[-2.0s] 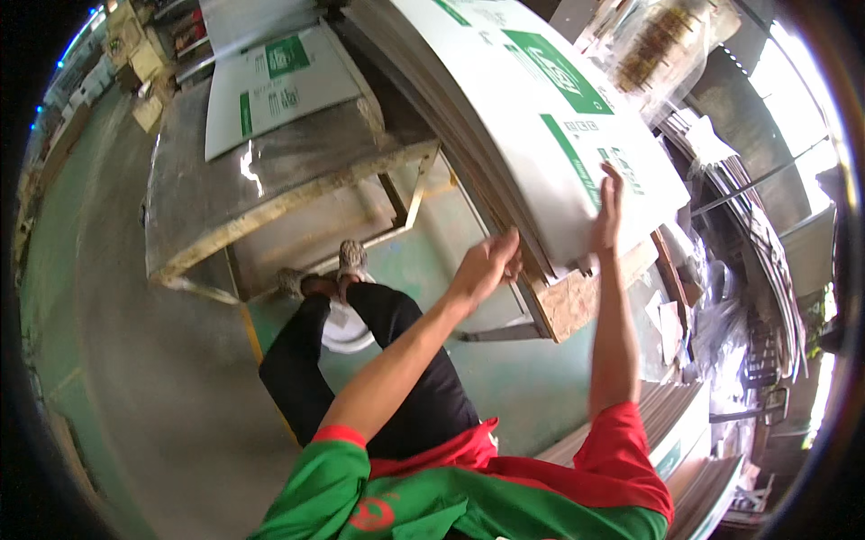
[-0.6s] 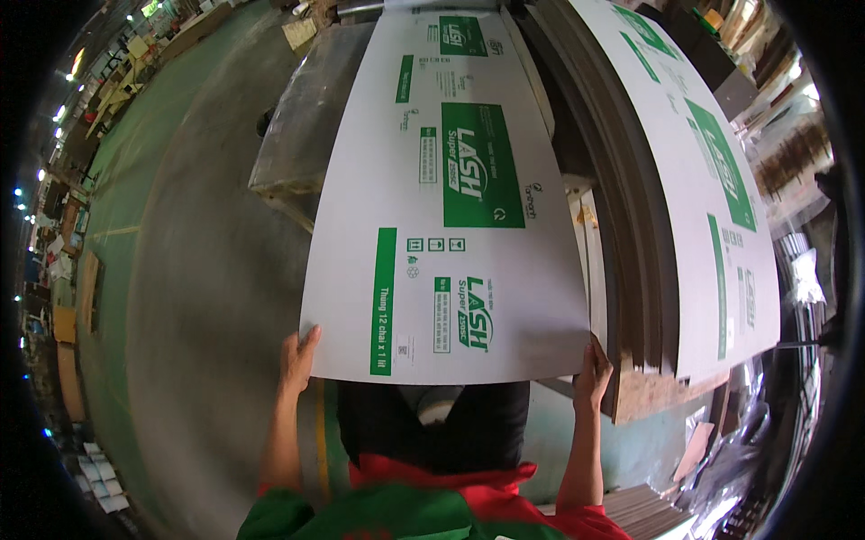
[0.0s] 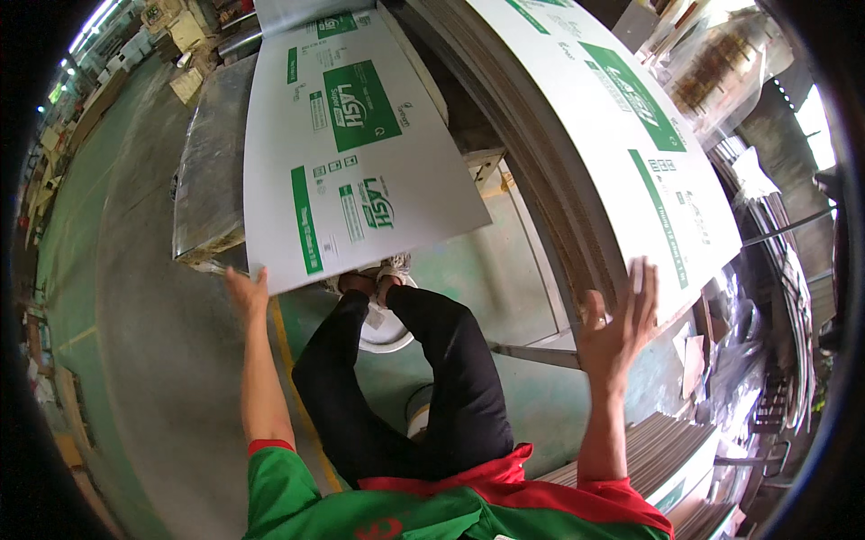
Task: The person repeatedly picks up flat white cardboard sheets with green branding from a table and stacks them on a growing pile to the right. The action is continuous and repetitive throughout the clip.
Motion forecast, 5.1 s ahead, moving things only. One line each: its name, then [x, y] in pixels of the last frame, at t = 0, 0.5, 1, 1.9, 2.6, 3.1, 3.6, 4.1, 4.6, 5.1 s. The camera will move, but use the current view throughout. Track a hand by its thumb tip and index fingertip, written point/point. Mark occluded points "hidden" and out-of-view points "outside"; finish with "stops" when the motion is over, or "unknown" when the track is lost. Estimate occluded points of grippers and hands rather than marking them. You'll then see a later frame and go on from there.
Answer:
white cardboard sheet with green print: [349, 142] [405, 417] [405, 417] [405, 417] hidden hidden hidden hidden hidden hidden
white cardboard sheet with green print: [622, 128] [644, 256] [509, 397] [446, 412] [457, 437] [513, 515] stops
white cardboard sheet with green print: hidden hidden [673, 153] [673, 153] [673, 153] [673, 153] [692, 488] outside outside outside
left hand: [255, 263]/[229, 266] [535, 475]/[552, 440] outside/[398, 532] outside/[376, 533] [399, 517]/[375, 503] [394, 523]/[371, 514] outside outside outside outside
right hand: [599, 301]/[632, 266] [573, 486]/[568, 486] [672, 449]/[669, 436] [620, 458]/[622, 440] [600, 425]/[601, 411] [662, 498]/[690, 493] [638, 537]/[648, 529] [682, 514]/[672, 509] [621, 527]/[618, 520] [626, 533]/[625, 524]

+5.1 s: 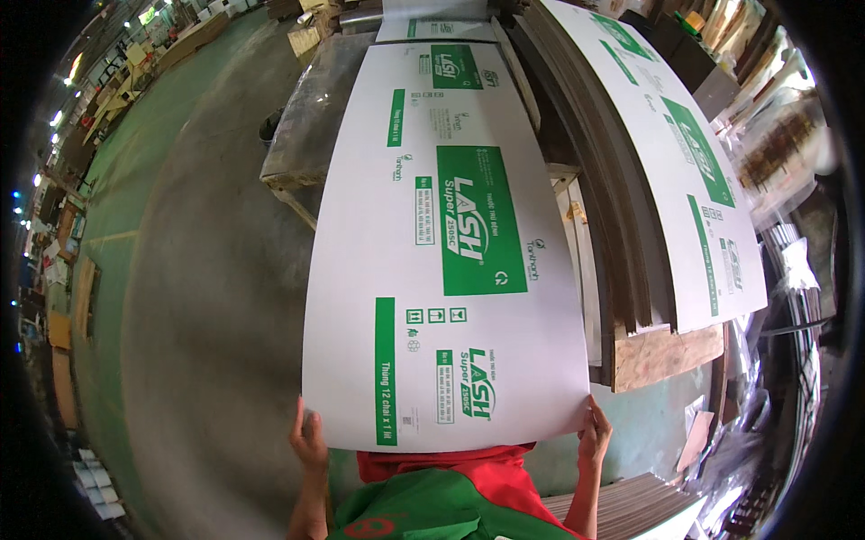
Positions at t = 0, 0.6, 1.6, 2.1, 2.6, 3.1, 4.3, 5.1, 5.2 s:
white cardboard sheet with green print: [446, 236] [446, 158] [429, 21] [429, 21] [429, 21] [429, 21] hidden hidden hidden
white cardboard sheet with green print: [683, 162] [683, 162] [694, 172] [531, 210] [429, 203] [432, 192] [452, 41] stops
white cardboard sheet with green print: hidden hidden hidden [663, 147] [663, 147] [663, 147] [663, 147] [630, 140] [606, 150]
left hand: [311, 416]/[300, 398] [331, 269]/[324, 265] [511, 277]/[515, 270] [350, 328]/[369, 334] [308, 368]/[299, 345] [294, 388]/[289, 373] [403, 227]/[395, 215] [571, 216]/[569, 227] [525, 214]/[530, 220]
right hand: [588, 414]/[589, 400] [577, 273]/[574, 266] [713, 279]/[715, 280] [666, 379]/[660, 375] [570, 350]/[578, 335] [570, 389]/[576, 373] [650, 289]/[674, 265] [653, 213]/[641, 221] [715, 271]/[727, 272]

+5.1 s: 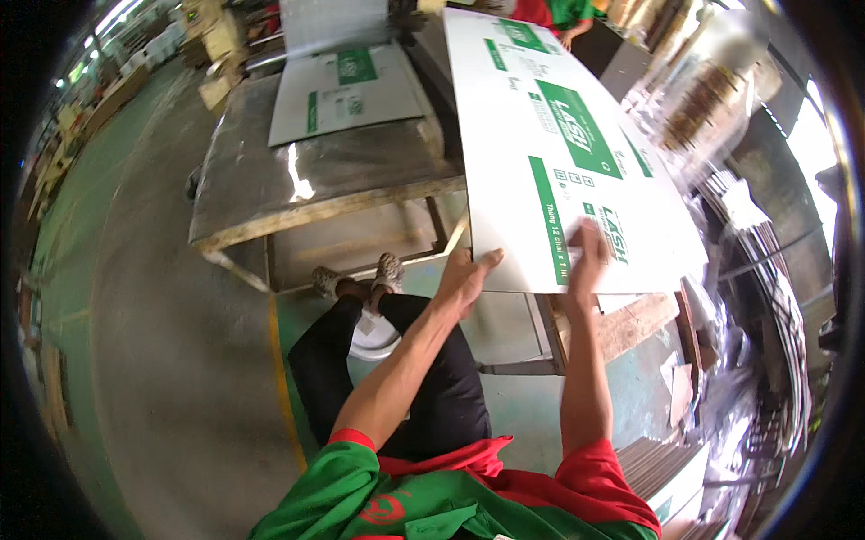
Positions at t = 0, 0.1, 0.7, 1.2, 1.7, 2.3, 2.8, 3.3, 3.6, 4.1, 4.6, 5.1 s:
white cardboard sheet with green print: [554, 155] [529, 171] [344, 254] [355, 244] [352, 169] [384, 254] [384, 254] [384, 254] [384, 254] [384, 254] hidden hidden
white cardboard sheet with green print: hidden [579, 143] [579, 143] [579, 143] [579, 143] [593, 253] [537, 350] [489, 441] [465, 431] [452, 383] [429, 281] [463, 382]
left hand: [502, 250]/[503, 260] [451, 264]/[458, 266] [265, 416]/[271, 413] [279, 435]/[270, 423] [263, 299]/[258, 300] [457, 332]/[467, 325] [421, 449]/[427, 444] [345, 502]/[350, 490] [357, 512]/[358, 505] [368, 525]/[337, 504] [335, 391]/[312, 376] [321, 330]/[296, 329]
right hand: [590, 225]/[579, 236] [667, 266]/[681, 263] [539, 338]/[542, 324] [542, 364]/[543, 350] [484, 248]/[488, 240] [532, 333]/[540, 297] [653, 400]/[646, 394] [619, 380]/[617, 363] [592, 411]/[589, 396] [592, 429]/[590, 418] [536, 332]/[536, 323] [575, 335]/[597, 314]

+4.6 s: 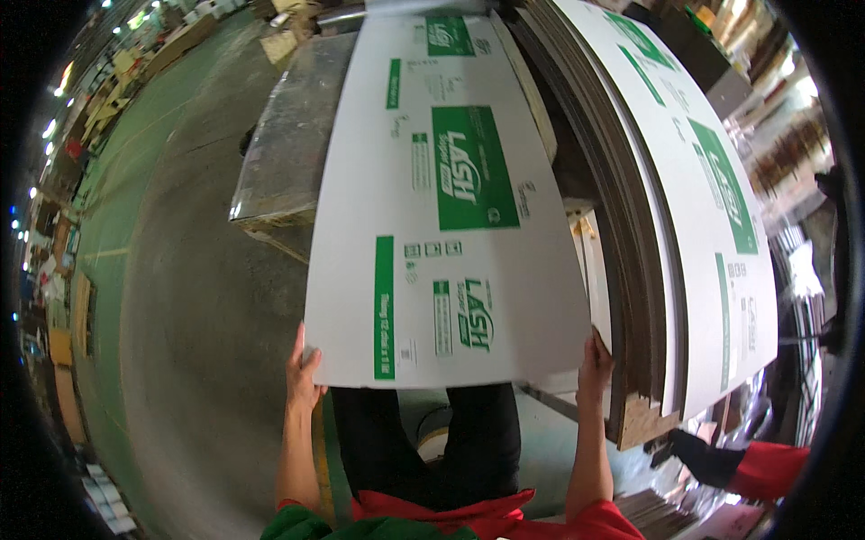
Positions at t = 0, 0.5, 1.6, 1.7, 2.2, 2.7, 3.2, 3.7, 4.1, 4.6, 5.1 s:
white cardboard sheet with green print: [439, 196] [337, 398] [337, 398] [337, 398] [337, 398] [337, 398] hidden hidden hidden hidden hidden
white cardboard sheet with green print: [703, 196] [703, 196] [697, 249] [704, 241] [362, 467] [419, 357] [441, 201] [493, 249] stops
white cardboard sheet with green print: hidden hidden [682, 224] [682, 224] [682, 224] [682, 224] [682, 224] [682, 224] [682, 224] [700, 224] [519, 414]
white cardboard sheet with green print: hidden hidden hidden hidden [597, 288] [597, 288] [597, 288] [597, 288] [654, 341] [707, 520] [707, 520]
left hand: [321, 345]/[305, 321] [326, 269]/[304, 264] [623, 317]/[588, 334] [648, 316]/[612, 340] [253, 459]/[262, 462] [311, 465]/[316, 467] [315, 299]/[317, 315] [572, 336]/[558, 305] [623, 338]/[611, 315] [684, 306]/[663, 305] [317, 445]/[320, 431]
right hand: [590, 335]/[592, 324] [642, 351]/[678, 328] [750, 371]/[755, 376] [759, 379]/[762, 379] [569, 474]/[586, 456] [576, 468]/[577, 461] [578, 317]/[579, 309] [628, 405]/[598, 405] [737, 382]/[731, 382] [686, 350]/[683, 356] [672, 470]/[677, 455]

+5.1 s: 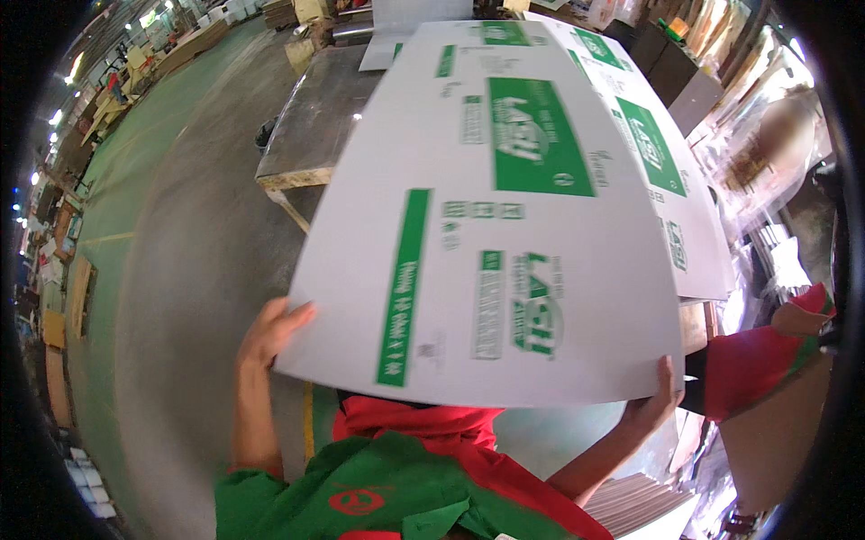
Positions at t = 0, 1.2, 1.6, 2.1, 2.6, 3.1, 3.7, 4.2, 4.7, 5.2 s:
white cardboard sheet with green print: [493, 202] [446, 134] [418, 69] [418, 69] [418, 69] [418, 69] [418, 69] hidden hidden hidden
white cardboard sheet with green print: [655, 162] [655, 162] [635, 167] [599, 414] [427, 292] [422, 302] [421, 227] [429, 175] [449, 143] [449, 143]
white cardboard sheet with green print: hidden hidden hidden hidden hidden [669, 164] [669, 164] [669, 164] [656, 180] [584, 226]
left hand: [314, 307]/[316, 309] [332, 217]/[321, 214] [612, 267]/[601, 276] [406, 333]/[405, 321] [317, 382]/[321, 374] [308, 405]/[290, 377] [313, 379]/[300, 363] [328, 266]/[313, 259] [439, 303]/[443, 299] [435, 328]/[443, 322]
right hand: [662, 363]/[664, 352] [524, 235]/[529, 234] [499, 275]/[504, 276] [672, 386]/[674, 375] [551, 369]/[555, 353] [570, 388]/[573, 369] [566, 376]/[568, 361] [538, 274]/[540, 269] [642, 251]/[652, 229] [708, 385]/[710, 376]

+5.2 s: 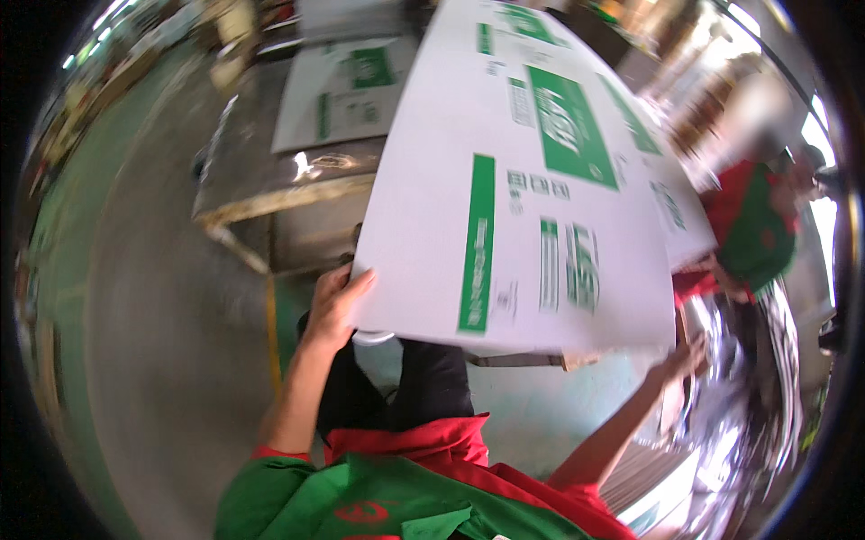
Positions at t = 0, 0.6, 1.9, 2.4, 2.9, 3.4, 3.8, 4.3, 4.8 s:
white cardboard sheet with green print: [520, 175] [368, 224] [362, 152] [346, 37] [346, 37] [346, 37] [346, 37] [346, 37] hidden
white cardboard sheet with green print: [655, 162] [655, 162] [655, 162] [655, 162] [570, 135] [418, 184] [351, 208] [365, 223] [367, 166]
left hand: [371, 272]/[381, 269] [265, 370]/[254, 350] [267, 268]/[260, 267] [305, 249]/[290, 234] [361, 202]/[404, 205] [271, 342]/[272, 318] [267, 372]/[253, 352] [269, 411]/[257, 396] [266, 303]/[261, 303]
right hand: [683, 312]/[682, 305] [537, 328]/[540, 315] [503, 238]/[503, 233] [577, 242]/[601, 212] [487, 276]/[487, 232] [621, 337]/[616, 320] [521, 329]/[521, 317] [544, 368]/[543, 353] [520, 270]/[522, 262]

